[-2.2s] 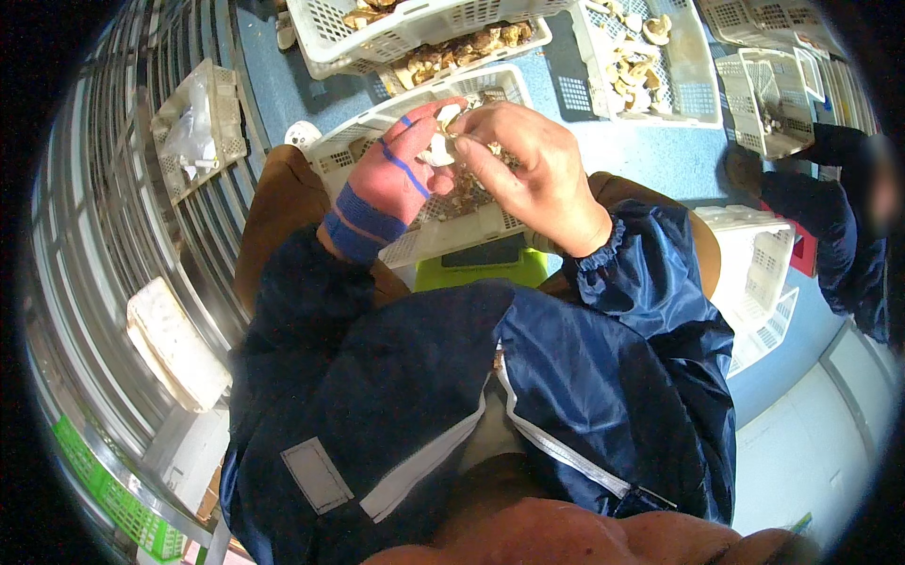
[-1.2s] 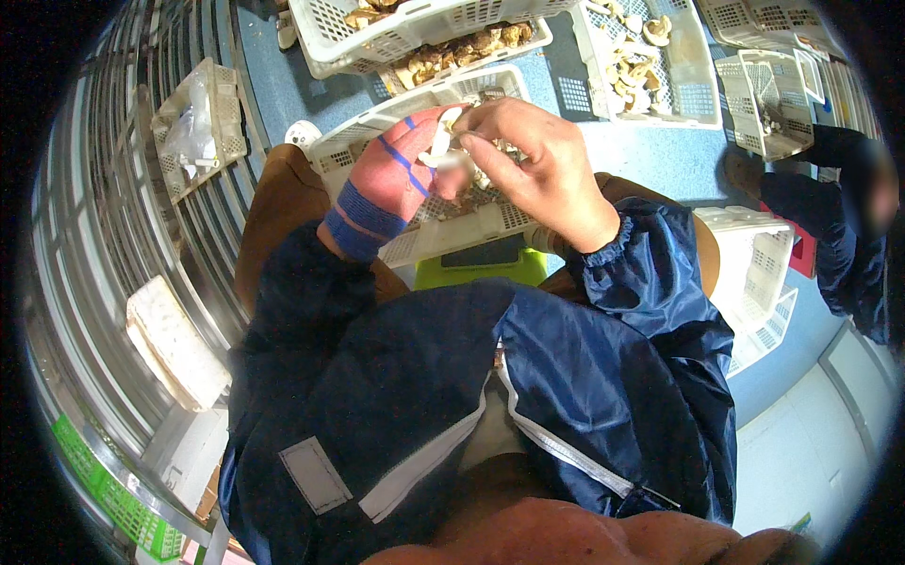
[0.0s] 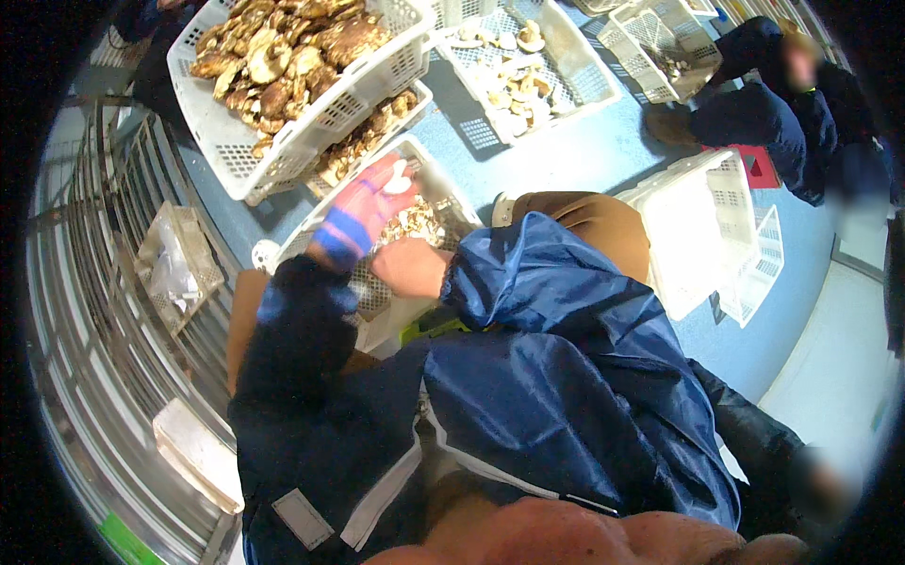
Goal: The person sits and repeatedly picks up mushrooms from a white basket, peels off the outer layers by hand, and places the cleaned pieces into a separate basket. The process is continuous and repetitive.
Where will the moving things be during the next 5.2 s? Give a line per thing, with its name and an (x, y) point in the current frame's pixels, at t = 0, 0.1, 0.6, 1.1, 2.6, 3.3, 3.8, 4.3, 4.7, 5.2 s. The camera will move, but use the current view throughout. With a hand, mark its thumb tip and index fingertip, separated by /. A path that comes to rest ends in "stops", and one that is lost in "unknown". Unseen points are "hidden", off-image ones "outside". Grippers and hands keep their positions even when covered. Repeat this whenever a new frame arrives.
small peeled white mushroom: (399, 179) (426, 143) hidden hidden hidden hidden hidden hidden hidden hidden
mushroom with a broad cap and curved stem: hidden hidden hidden hidden (219, 143) (297, 257) (317, 224) (320, 229) (318, 231) (329, 228)
small metal blade: hidden hidden hidden (343, 230) (333, 177) (320, 238) (331, 209) (323, 233) (326, 229) (343, 216)
left hand: (393, 170)/(408, 159) (411, 127)/(428, 126) (361, 209)/(358, 174) (340, 244)/(339, 231) (236, 139)/(222, 111) (321, 265)/(284, 239) (302, 241)/(313, 236) (321, 240)/(338, 237) (328, 240)/(339, 236) (332, 247)/(347, 239)
right hand: (391, 274)/(394, 270) (381, 280)/(387, 275) (378, 218)/(379, 214) (343, 229)/(352, 237) (342, 178)/(355, 185) (325, 240)/(335, 242) (336, 211)/(347, 208) (336, 235)/(342, 227) (342, 231)/(348, 226) (350, 218)/(362, 219)

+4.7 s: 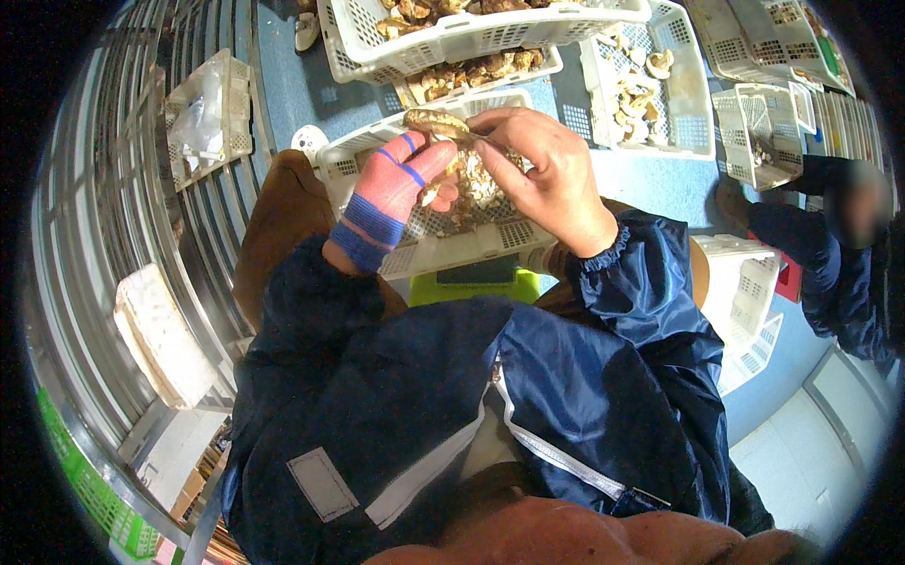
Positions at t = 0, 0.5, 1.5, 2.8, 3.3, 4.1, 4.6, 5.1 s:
small metal blade: (470, 137) (490, 134) (472, 149) (507, 126) (466, 145) (511, 127) (476, 145) (486, 156)
left hand: (448, 148)/(454, 150) (446, 158)/(458, 157) (437, 152)/(453, 156) (432, 152)/(451, 173) (443, 145)/(452, 183) (440, 156)/(442, 191) (439, 150)/(446, 183) (431, 160)/(436, 190)
right hand: (487, 148)/(497, 147) (497, 140)/(508, 148) (486, 159)/(496, 160) (518, 136)/(533, 138) (482, 164)/(496, 153) (522, 134)/(536, 136) (493, 157)/(505, 151) (499, 163)/(509, 162)

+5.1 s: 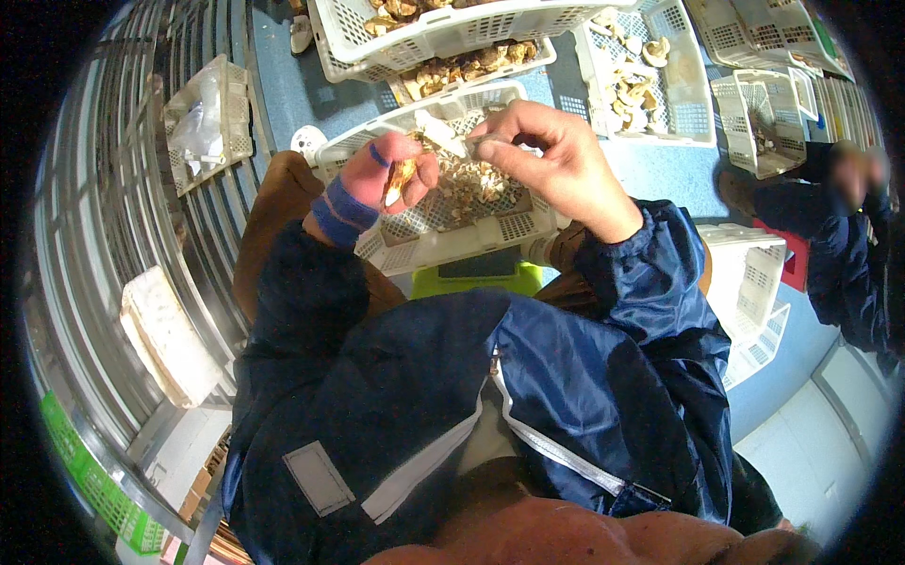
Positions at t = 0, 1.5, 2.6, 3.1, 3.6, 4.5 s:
small metal blade: (472, 145) (458, 137) (469, 137) (475, 148) (487, 160) (473, 152)
left hand: (420, 153)/(427, 182) (452, 149)/(447, 158) (447, 143)/(451, 154) (455, 177)/(444, 155) (455, 152)/(442, 152) (459, 174)/(451, 148)
right hand: (485, 152)/(495, 150) (482, 158)/(497, 148) (489, 150)/(498, 138) (485, 157)/(496, 158) (502, 163)/(518, 158) (482, 157)/(500, 162)

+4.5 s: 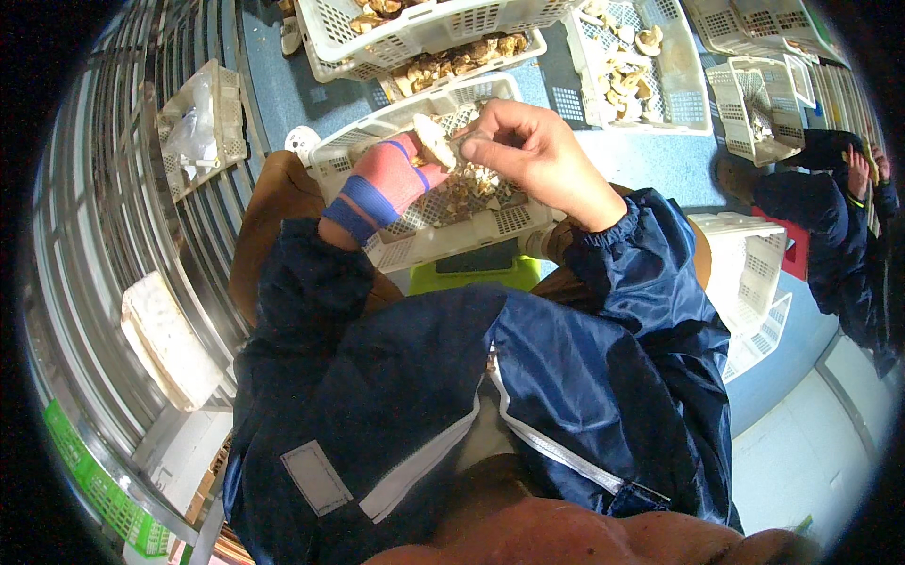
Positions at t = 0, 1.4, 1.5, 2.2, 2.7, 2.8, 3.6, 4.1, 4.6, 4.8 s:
mushroom with a broad cap and curved stem: (433, 143) (427, 146) (425, 143) (421, 137) (426, 157) (426, 160) (429, 165) (432, 156) stops
small metal blade: (460, 145) (499, 106) (499, 109) (457, 160) (467, 167) (460, 172) (447, 157) (476, 127) (450, 162) (459, 146)
left hand: (449, 168)/(440, 143) (446, 182)/(451, 171) (444, 182)/(448, 171) (440, 169)/(445, 169) (438, 192)/(448, 150) (440, 191)/(448, 156) (454, 188)/(458, 156) (444, 182)/(445, 152) (460, 185)/(463, 153) (456, 181)/(456, 151)
right hand: (469, 150)/(487, 155) (498, 125)/(513, 131) (500, 129)/(516, 135) (478, 166)/(487, 163) (485, 175)/(503, 172) (475, 181)/(494, 177) (466, 169)/(476, 161) (486, 137)/(498, 143) (466, 172)/(482, 170) (473, 159)/(486, 158)

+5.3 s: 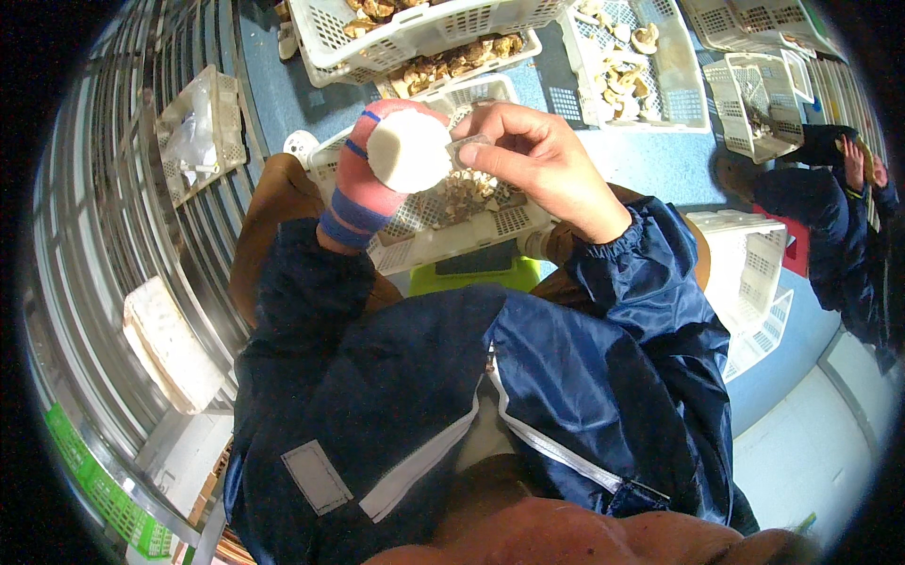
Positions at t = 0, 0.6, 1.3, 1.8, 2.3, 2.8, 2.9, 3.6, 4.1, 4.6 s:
mushroom with a broad cap and curved stem: (410, 150) (395, 123) (440, 138) (444, 134) (445, 125) (446, 134) (446, 137) (409, 120) (444, 133) (432, 130)
small metal blade: (462, 148) (454, 157) (494, 135) (454, 149) (466, 143) (463, 139) (466, 135) (541, 89) (462, 132) (530, 81)
left hand: (437, 151)/(431, 119) (432, 130)/(433, 69) (397, 108)/(453, 88) (417, 113)/(454, 96) (454, 151)/(454, 100) (470, 169)/(456, 104) (468, 169)/(457, 106) (381, 108)/(424, 88) (430, 143)/(456, 97) (397, 115)/(450, 95)
right hand: (469, 157)/(481, 159) (464, 159)/(475, 161) (501, 134)/(509, 142) (467, 152)/(476, 144) (480, 147)/(486, 140) (477, 145)/(487, 137) (479, 142)/(490, 137) (541, 95)/(548, 97) (474, 141)/(489, 137) (538, 90)/(543, 84)

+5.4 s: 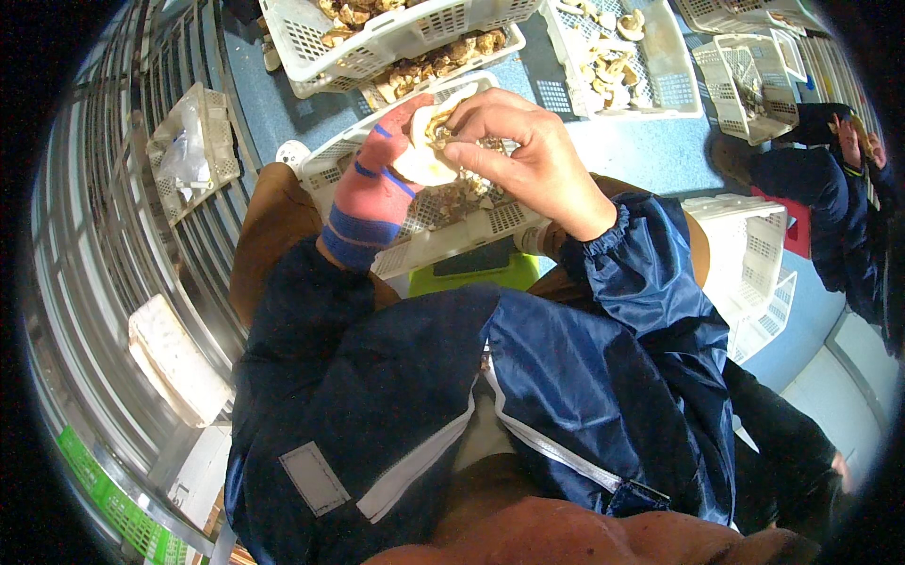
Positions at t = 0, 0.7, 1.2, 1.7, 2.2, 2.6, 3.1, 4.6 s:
mushroom with a broad cap and curved stem: (426, 143) (424, 149) (415, 148) (416, 160) (431, 163) (430, 167) (424, 163) (425, 186)
small metal blade: (443, 145) (435, 136) (497, 81) (447, 164) (441, 149) (443, 159) (499, 81) (499, 86)
left hand: (389, 130)/(429, 100) (440, 164)/(439, 112) (386, 135)/(429, 107) (393, 130)/(439, 108) (415, 141)/(431, 126) (420, 146)/(438, 134) (419, 146)/(440, 140) (430, 186)/(443, 165)
right hand: (452, 156)/(466, 151) (451, 145)/(466, 140) (504, 95)/(512, 90) (463, 171)/(470, 161) (454, 161)/(467, 153) (455, 167)/(468, 157) (503, 97)/(512, 92) (511, 101)/(517, 97)

